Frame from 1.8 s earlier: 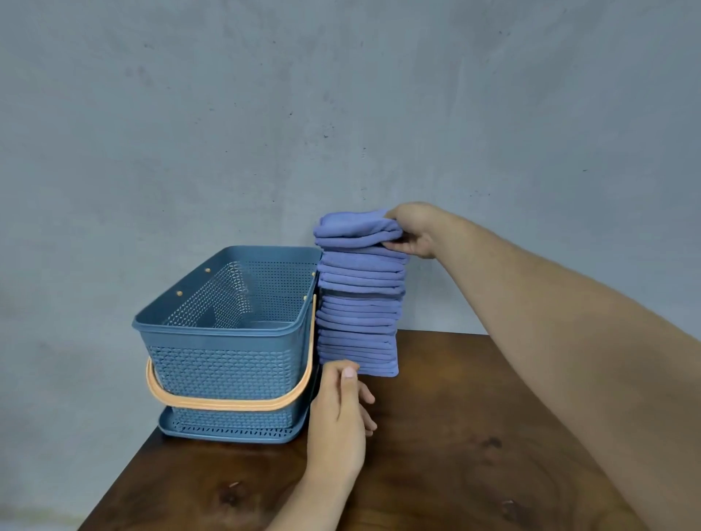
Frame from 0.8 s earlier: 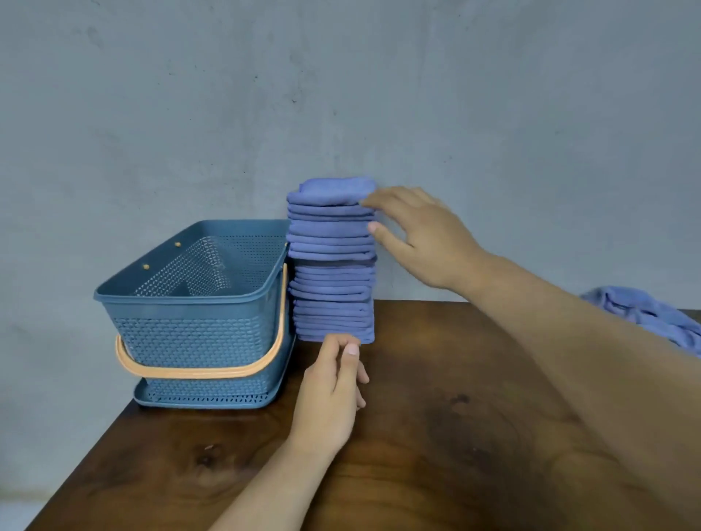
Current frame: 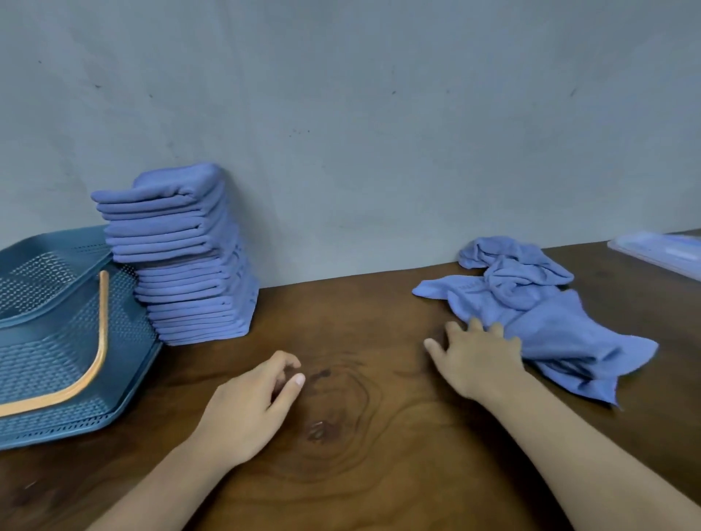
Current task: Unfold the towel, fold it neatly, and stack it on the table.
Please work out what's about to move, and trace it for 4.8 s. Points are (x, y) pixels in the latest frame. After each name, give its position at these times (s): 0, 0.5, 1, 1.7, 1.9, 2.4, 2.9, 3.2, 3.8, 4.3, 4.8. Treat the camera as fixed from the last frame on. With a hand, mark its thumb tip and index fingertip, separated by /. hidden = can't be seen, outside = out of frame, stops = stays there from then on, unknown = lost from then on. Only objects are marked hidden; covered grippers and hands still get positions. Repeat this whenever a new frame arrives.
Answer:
blue towel: (553, 328) (417, 331) (347, 419) (340, 442) (338, 444) (331, 444) (336, 436) (334, 437) (336, 425) (338, 399) (345, 441)
left hand: (301, 371)/(302, 366) (317, 365)/(320, 353) (325, 372)/(340, 372) (307, 368)/(304, 351) (298, 365)/(292, 365) (275, 378)/(305, 337) (281, 349)/(271, 311) (279, 361)/(285, 330) (289, 392)/(307, 380) (281, 454)/(314, 431) (312, 470)/(279, 499)
right hand: (428, 338)/(450, 334) (421, 345)/(435, 337) (405, 342)/(410, 335) (378, 384)/(379, 377) (373, 358)/(371, 366) (378, 382)/(392, 372) (406, 325)/(405, 306) (366, 391)/(362, 358) (339, 451)/(330, 418) (359, 370)/(351, 366) (377, 337)/(375, 344)

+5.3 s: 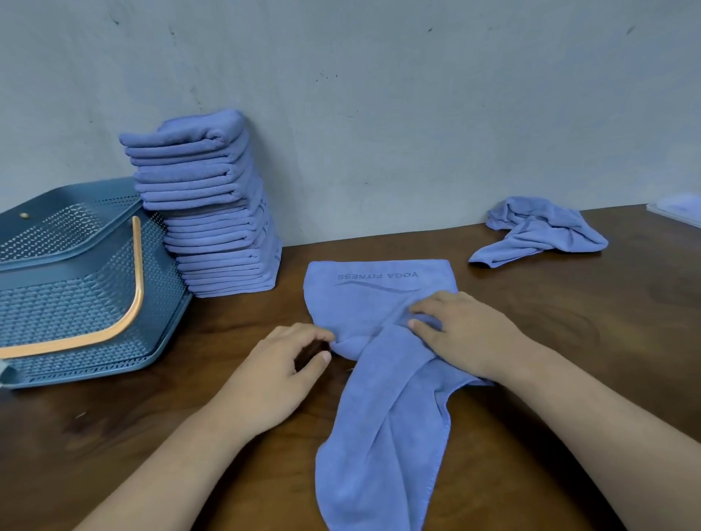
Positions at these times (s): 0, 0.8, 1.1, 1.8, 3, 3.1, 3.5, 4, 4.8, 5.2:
blue towel: (389, 372) (404, 342) (436, 357) (447, 342) (433, 378) (435, 378) (423, 365) (414, 374) (404, 377) (405, 412)
left hand: (326, 354)/(336, 340) (388, 368)/(381, 376) (400, 402)/(420, 392) (420, 410)/(392, 424) (410, 300)/(379, 280) (407, 298)/(392, 297) (351, 280)/(347, 297) (314, 310)/(307, 308) (327, 423)/(317, 418) (272, 530)/outside
right hand: (412, 319)/(408, 313) (446, 352)/(415, 323) (465, 323)/(444, 331) (457, 315)/(445, 294) (434, 301)/(434, 312) (428, 308)/(427, 310) (431, 324)/(424, 298) (426, 327)/(416, 307) (457, 400)/(445, 370) (511, 500)/(510, 491)

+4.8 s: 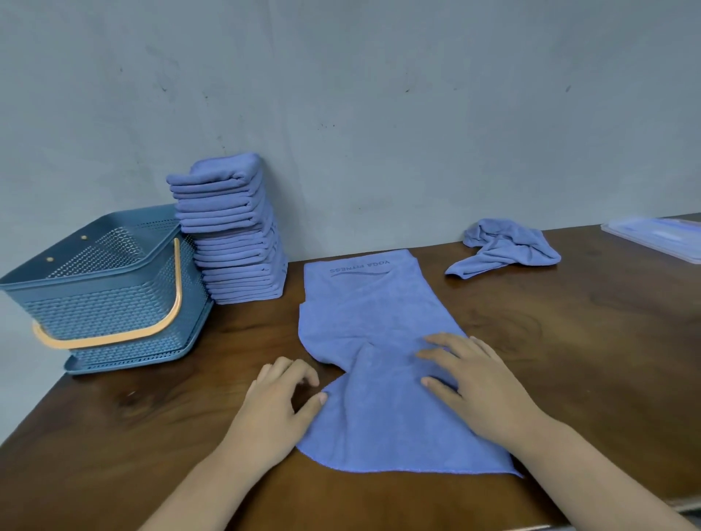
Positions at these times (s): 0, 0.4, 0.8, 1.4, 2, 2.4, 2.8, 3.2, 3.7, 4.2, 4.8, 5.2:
blue towel: (383, 361) (380, 380) (380, 375) (375, 366) (378, 367) (374, 327) (370, 330) (374, 362) (379, 374) (378, 365) (378, 360) (376, 349)
left hand: (324, 396)/(317, 392) (283, 465)/(300, 464) (304, 489)/(302, 497) (279, 487)/(297, 460) (272, 427)/(286, 433) (287, 278)/(294, 288) (366, 327)/(364, 304) (373, 369)/(367, 333) (350, 327)/(339, 299) (332, 318)/(314, 291) (315, 343)/(312, 338) (313, 311)/(304, 314)
right hand: (424, 378)/(416, 357) (456, 443)/(454, 436) (460, 455)/(463, 461) (481, 445)/(464, 432) (493, 391)/(473, 403) (440, 266)/(441, 290) (382, 322)/(381, 299) (392, 358)/(387, 322) (387, 326)/(380, 300) (409, 304)/(409, 282) (445, 333)/(443, 325) (435, 297)/(442, 299)

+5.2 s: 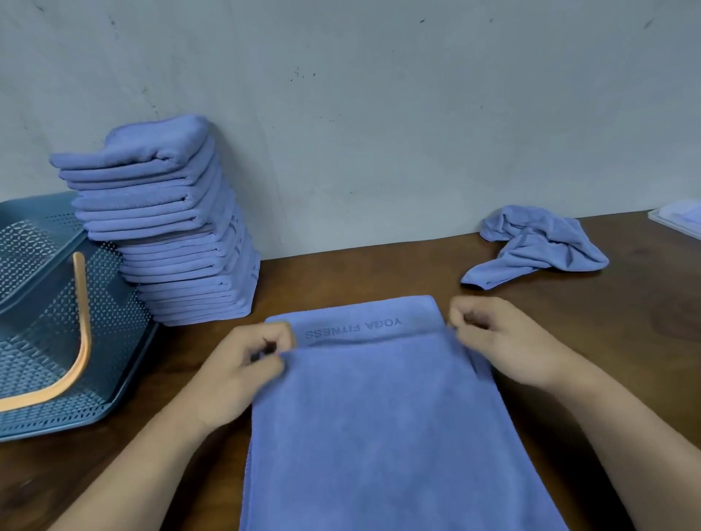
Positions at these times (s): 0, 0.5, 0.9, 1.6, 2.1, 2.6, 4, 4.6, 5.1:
blue towel: (378, 422) (372, 409) (369, 407) (370, 401) (376, 401) (372, 400) (363, 399) (362, 407) (366, 417)
left hand: (287, 362)/(273, 368) (273, 342)/(288, 331) (279, 342)/(287, 327) (280, 326)/(271, 293) (337, 342)/(334, 311) (340, 368)/(316, 316) (326, 339)/(305, 304) (335, 456)/(331, 391) (350, 516)/(366, 496)
right hand: (460, 337)/(470, 340) (433, 330)/(420, 316) (438, 319)/(416, 299) (433, 315)/(420, 298) (431, 314)/(420, 294) (430, 312)/(419, 293) (375, 345)/(389, 300) (382, 472)/(376, 396) (429, 499)/(412, 467)

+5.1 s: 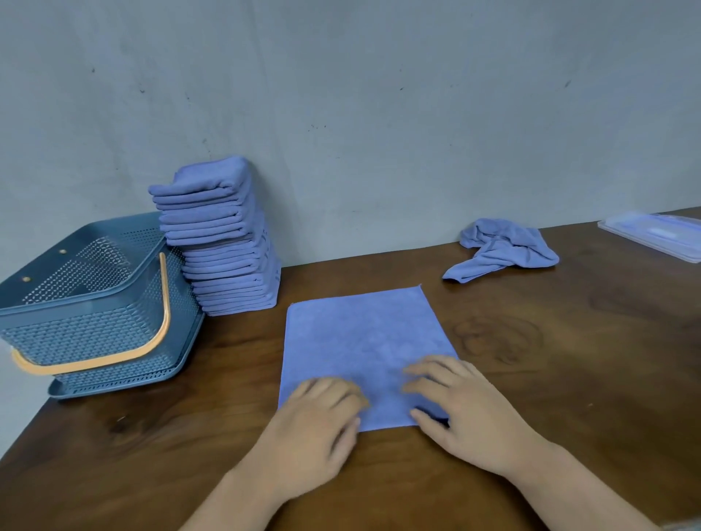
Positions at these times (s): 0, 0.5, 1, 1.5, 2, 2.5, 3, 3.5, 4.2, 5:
blue towel: (367, 359) (367, 355) (368, 352) (367, 359) (365, 332) (364, 333) (364, 337) (364, 348) (384, 388) (393, 384)
left hand: (358, 421)/(369, 410) (373, 413)/(368, 421) (360, 416)/(360, 411) (296, 403)/(303, 401) (299, 299)/(292, 298) (294, 324)/(295, 300) (291, 344)/(291, 311) (378, 362)/(365, 321) (401, 402)/(392, 351) (373, 401)/(371, 359)
right hand: (412, 411)/(400, 394) (395, 426)/(396, 416) (425, 408)/(410, 394) (459, 369)/(448, 371) (418, 290)/(423, 279) (433, 309)/(419, 296) (422, 309)/(428, 302) (379, 356)/(372, 320) (426, 363)/(440, 353) (454, 363)/(441, 323)

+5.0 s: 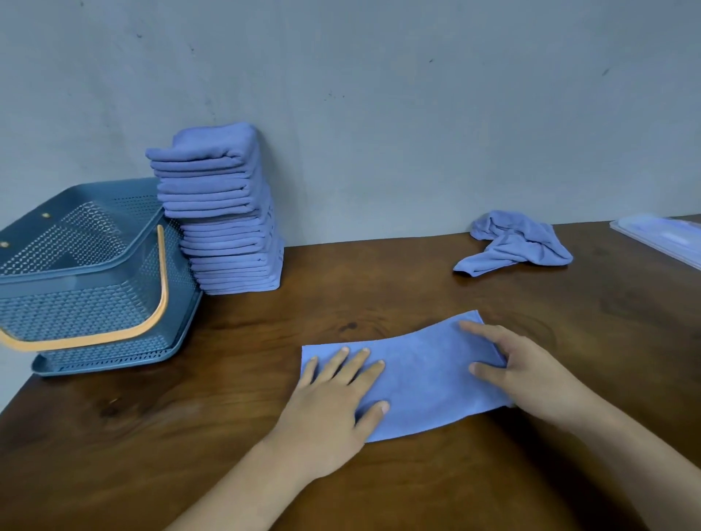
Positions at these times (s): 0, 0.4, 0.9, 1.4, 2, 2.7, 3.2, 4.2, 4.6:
blue towel: (405, 381) (376, 384) (340, 392) (343, 391) (344, 397) (345, 388) (299, 290) (199, 124) (213, 115)
left hand: (385, 398)/(383, 353) (363, 378)/(370, 345) (283, 372)/(298, 354) (308, 366)/(298, 345) (325, 369)/(327, 332) (291, 360)/(278, 337) (265, 262)/(267, 260) (167, 115)/(169, 128) (187, 95)/(185, 90)
right hand: (470, 363)/(459, 321) (399, 338)/(382, 296) (340, 379)/(330, 334) (366, 371)/(351, 353) (340, 438)/(331, 370) (370, 358)/(381, 357) (341, 255)/(328, 233) (237, 117)/(239, 113) (280, 126)/(287, 122)

